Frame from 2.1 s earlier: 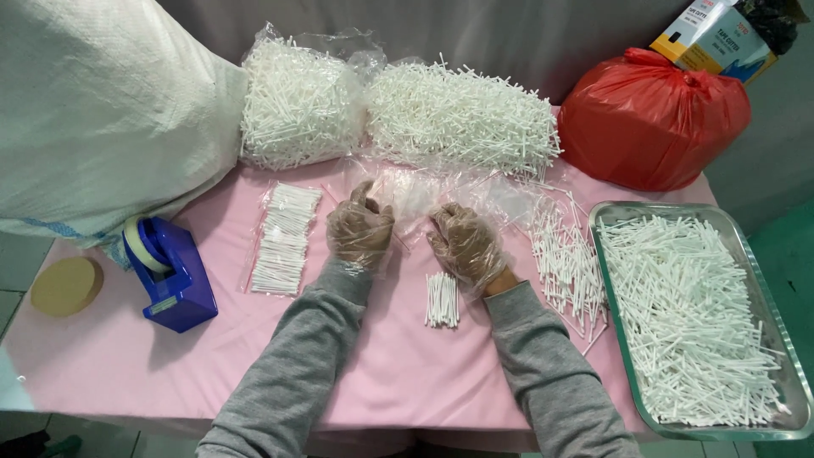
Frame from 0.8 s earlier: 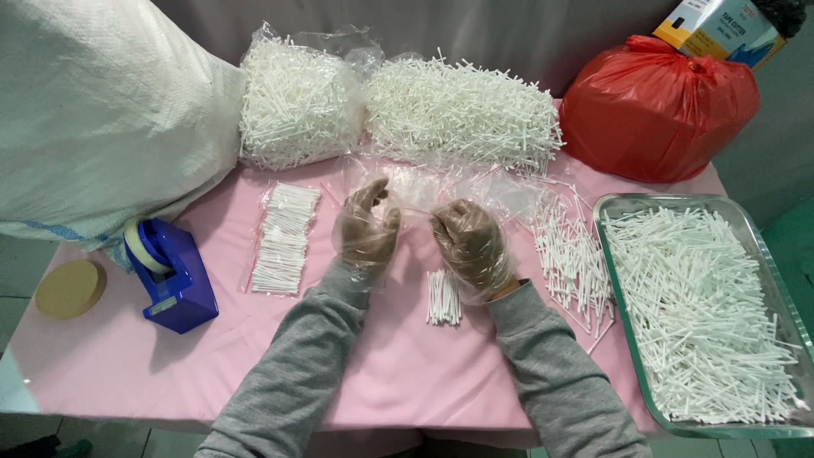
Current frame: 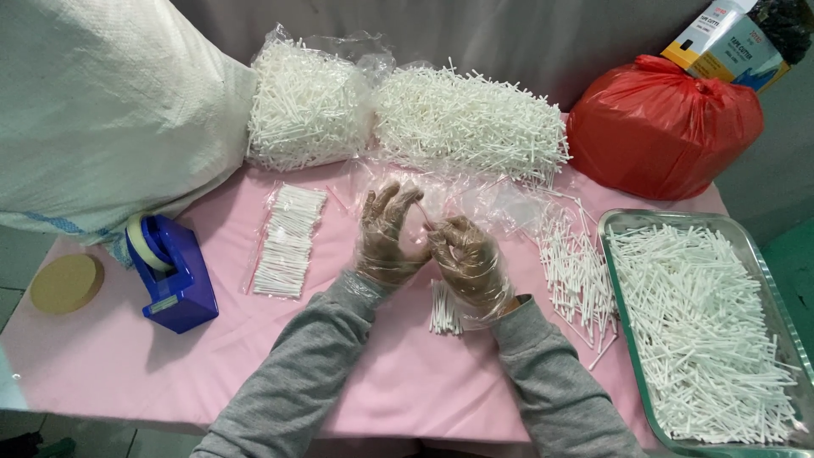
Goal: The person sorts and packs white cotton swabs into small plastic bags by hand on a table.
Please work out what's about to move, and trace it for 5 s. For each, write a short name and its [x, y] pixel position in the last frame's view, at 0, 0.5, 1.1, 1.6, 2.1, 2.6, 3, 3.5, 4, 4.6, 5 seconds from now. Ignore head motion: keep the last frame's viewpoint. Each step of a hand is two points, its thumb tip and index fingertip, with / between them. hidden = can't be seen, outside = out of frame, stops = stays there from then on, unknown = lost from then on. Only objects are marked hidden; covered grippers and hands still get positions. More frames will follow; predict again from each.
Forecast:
small clear zip bag: [418, 223] [414, 223] [423, 233] [429, 242] [425, 245] [422, 251] [427, 248] [435, 241] [438, 248] [440, 254] [458, 257]
small bunch of white cotton swabs: [444, 309] [444, 309] [444, 309] [444, 309] [444, 309] [444, 309] [444, 309] [454, 300] [457, 301] [497, 272] [482, 266]
left hand: [429, 228]/[416, 193] [421, 232]/[405, 197] [450, 256]/[437, 208] [444, 258]/[437, 230] [444, 228]/[425, 217] [460, 225]/[454, 215] [429, 290]/[432, 294] [441, 225]/[418, 208] [460, 241]/[439, 217] [461, 266]/[448, 225] [453, 254]/[453, 247]
right hand: [439, 259]/[434, 248] [426, 248]/[430, 241] [438, 229]/[436, 225] [447, 233]/[448, 221] [428, 253]/[433, 247] [458, 240]/[458, 228] [497, 252]/[482, 235] [440, 314]/[472, 319] [473, 307]/[479, 312] [507, 290]/[506, 282] [483, 278]/[475, 270]

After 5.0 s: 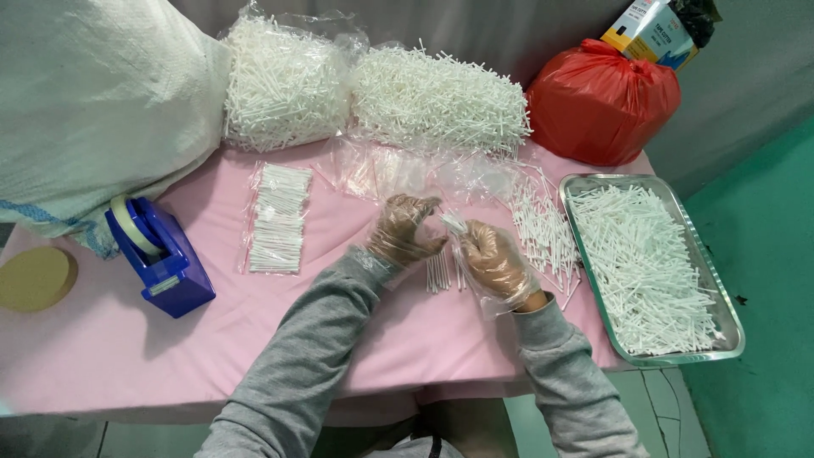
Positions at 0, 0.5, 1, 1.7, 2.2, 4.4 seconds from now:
small bunch of white cotton swabs: [457, 228] [447, 228] [451, 238] [432, 228] [437, 228] [433, 235]
left hand: [426, 222]/[427, 215] [444, 244]/[438, 204] [424, 203]/[415, 196] [436, 216]/[425, 210] [427, 213]/[414, 207] [424, 218]/[419, 209]
right hand: [460, 236]/[453, 229] [452, 248]/[453, 234] [456, 239]/[456, 250] [442, 214]/[439, 216] [447, 225]/[440, 218] [480, 261]/[475, 265]

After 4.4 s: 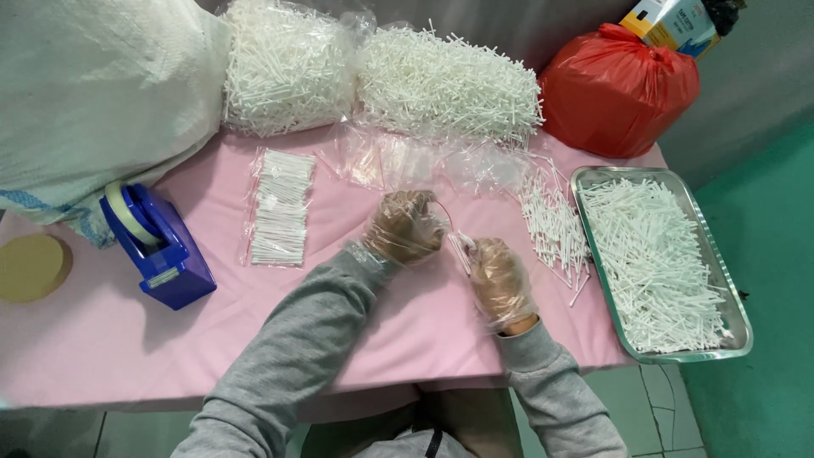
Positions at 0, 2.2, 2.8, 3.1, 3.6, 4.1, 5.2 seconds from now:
left hand: [424, 207]/[419, 199] [489, 172]/[474, 141] [440, 195]/[415, 183] [444, 199]/[418, 183] [456, 223]/[433, 200] [443, 211]/[431, 198] [492, 220]/[474, 183]
right hand: [481, 255]/[475, 259] [452, 225]/[455, 222] [440, 203]/[433, 188] [444, 209]/[440, 205] [463, 250]/[481, 246] [474, 256]/[476, 261] [466, 209]/[469, 225]

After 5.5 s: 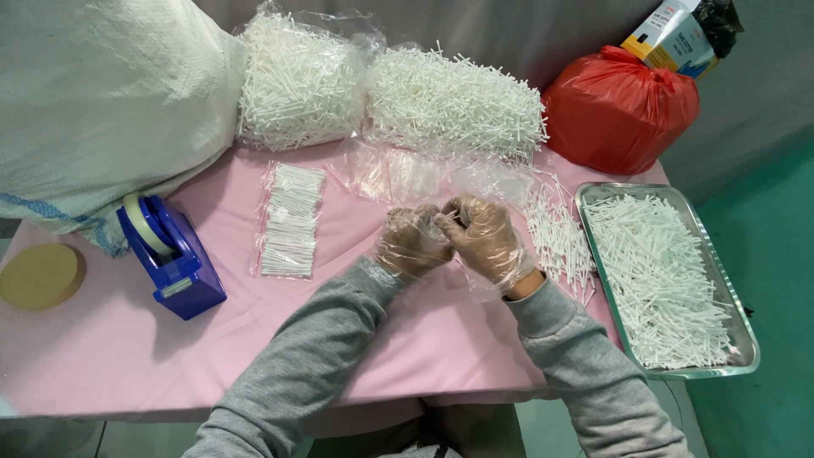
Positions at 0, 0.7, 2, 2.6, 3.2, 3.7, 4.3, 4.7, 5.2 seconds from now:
small clear zip bag: [438, 232] [437, 232] [430, 226] [433, 227] [423, 225] [420, 219] [413, 226] [414, 227] [417, 239]
small bunch of white cotton swabs: [439, 230] hidden [431, 226] [433, 227] [423, 225] [420, 219] [413, 226] [413, 227] [417, 239]
left hand: [499, 230]/[481, 195] [449, 248]/[436, 225] [462, 221]/[447, 197] [469, 232]/[452, 212] [451, 249]/[440, 235] [448, 242]/[441, 233] [389, 217]/[385, 214] [434, 238]/[415, 233] [379, 233]/[363, 223]
right hand: [438, 211]/[441, 211] [442, 224]/[440, 216] [473, 275]/[474, 273] [440, 219]/[440, 213] [434, 229]/[427, 222] [436, 198]/[432, 180] [427, 215]/[427, 203] [426, 222]/[423, 214] [434, 220]/[438, 204]

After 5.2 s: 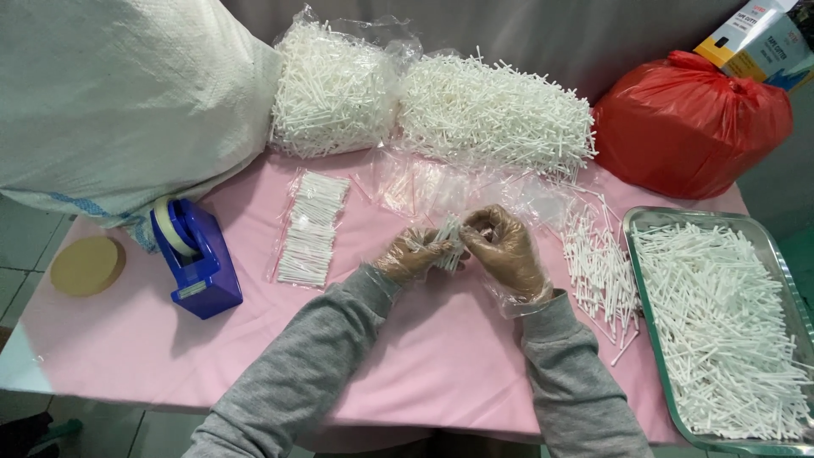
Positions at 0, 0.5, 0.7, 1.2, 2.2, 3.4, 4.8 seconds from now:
small clear zip bag: [448, 244] [451, 249] [449, 249] [447, 248] [434, 237] [435, 231] [442, 243]
small bunch of white cotton swabs: [448, 244] [451, 249] [449, 249] [447, 248] [434, 235] [435, 228] [441, 242]
left hand: [413, 235]/[398, 224] [404, 234]/[390, 227] [402, 231]/[389, 226] [415, 229]/[401, 223] [469, 257]/[458, 245] [439, 245]/[443, 241] [345, 212]/[346, 208]
right hand: [460, 227]/[465, 212] [464, 238]/[462, 222] [467, 239]/[460, 221] [452, 245]/[448, 212] [464, 231]/[458, 222] [412, 228]/[425, 217] [450, 232]/[451, 214]

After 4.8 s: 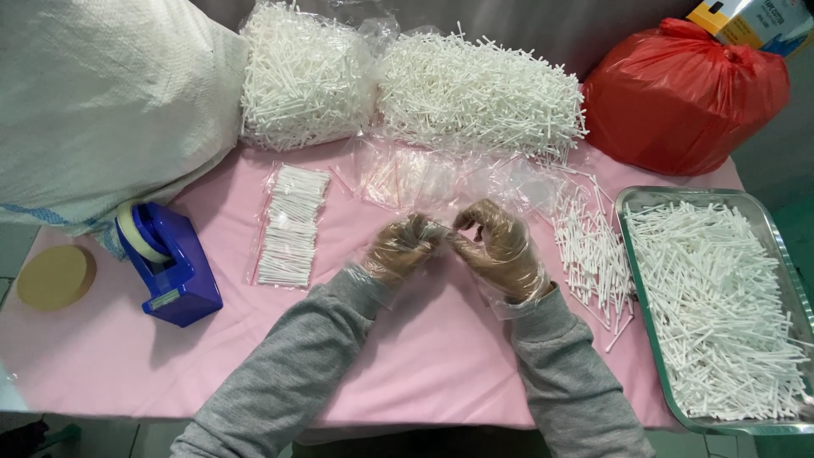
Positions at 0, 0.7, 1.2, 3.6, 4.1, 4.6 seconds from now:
small clear zip bag: [435, 235] [441, 239] [441, 240] [436, 230] [321, 209] [309, 209]
small bunch of white cotton swabs: [434, 234] [439, 239] [440, 238] [436, 230] [321, 209] [309, 209]
left hand: [334, 205]/[335, 201] [338, 263]/[327, 255] [388, 242]/[388, 230] [419, 206]/[413, 211] [296, 204]/[297, 209] [281, 207]/[262, 206]
right hand: [442, 227]/[442, 208] [449, 228]/[445, 213] [461, 240]/[452, 230] [438, 243]/[441, 227] [340, 209]/[355, 189] [338, 210]/[344, 188]

